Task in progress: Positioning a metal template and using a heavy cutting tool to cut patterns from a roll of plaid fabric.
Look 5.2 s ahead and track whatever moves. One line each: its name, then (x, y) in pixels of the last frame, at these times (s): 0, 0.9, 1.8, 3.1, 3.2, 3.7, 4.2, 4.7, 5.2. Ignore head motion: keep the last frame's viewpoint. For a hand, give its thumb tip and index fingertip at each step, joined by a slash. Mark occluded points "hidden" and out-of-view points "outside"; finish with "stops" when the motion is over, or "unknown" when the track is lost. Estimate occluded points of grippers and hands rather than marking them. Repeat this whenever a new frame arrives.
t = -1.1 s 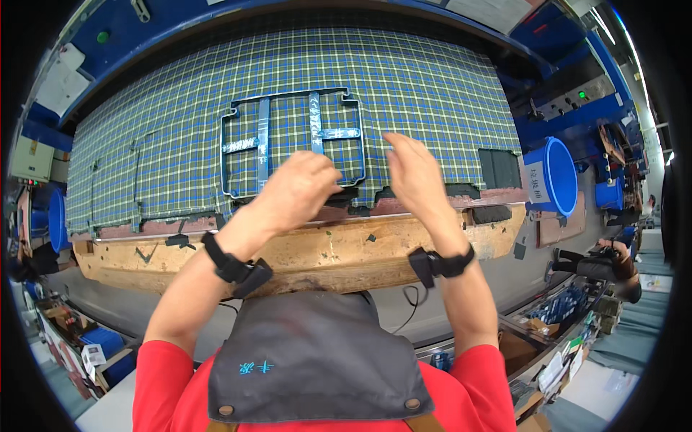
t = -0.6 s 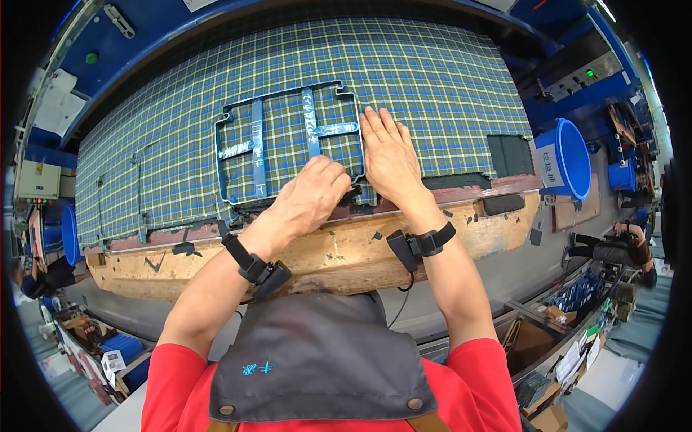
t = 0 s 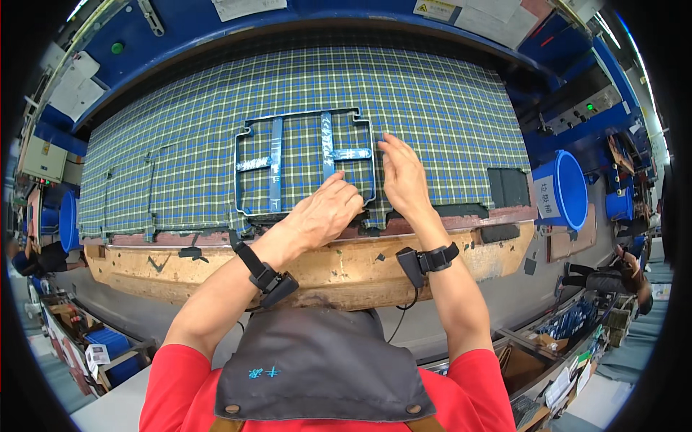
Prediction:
blue metal cutting die template: (305, 164) (299, 160) (306, 165) (302, 164) (303, 165) (359, 138) (441, 144) (456, 149) (465, 160)
left hand: (359, 210)/(352, 206) (367, 174)/(351, 146) (297, 155)/(274, 132) (280, 226)/(262, 225) (281, 227)/(263, 228) (248, 202)/(239, 174) (288, 203)/(275, 165) unknown
right hand: (382, 160)/(379, 143) (367, 164)/(377, 159) (329, 182)/(349, 145) (330, 181)/(348, 143) (332, 181)/(353, 143) (392, 166)/(409, 129) (462, 165)/(472, 138) (474, 168)/(483, 142) (454, 194)/(487, 179)

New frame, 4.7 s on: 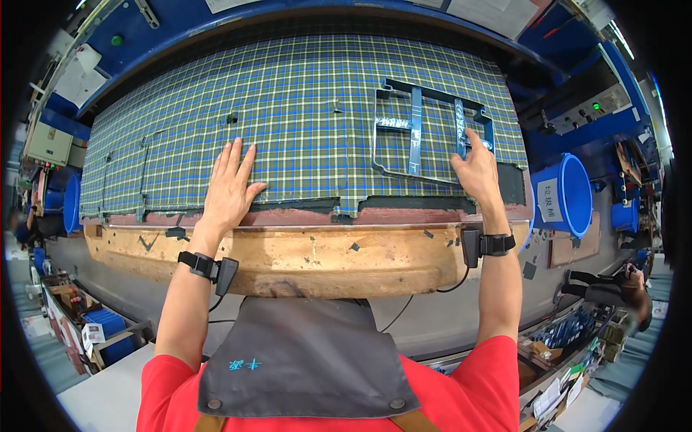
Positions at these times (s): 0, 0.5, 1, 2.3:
blue metal cutting die template: (435, 134) (435, 140) (406, 130) (445, 131)
right hand: (458, 157)/(470, 130) (428, 180)/(468, 167) (411, 198)/(458, 182) (471, 136)/(481, 121)

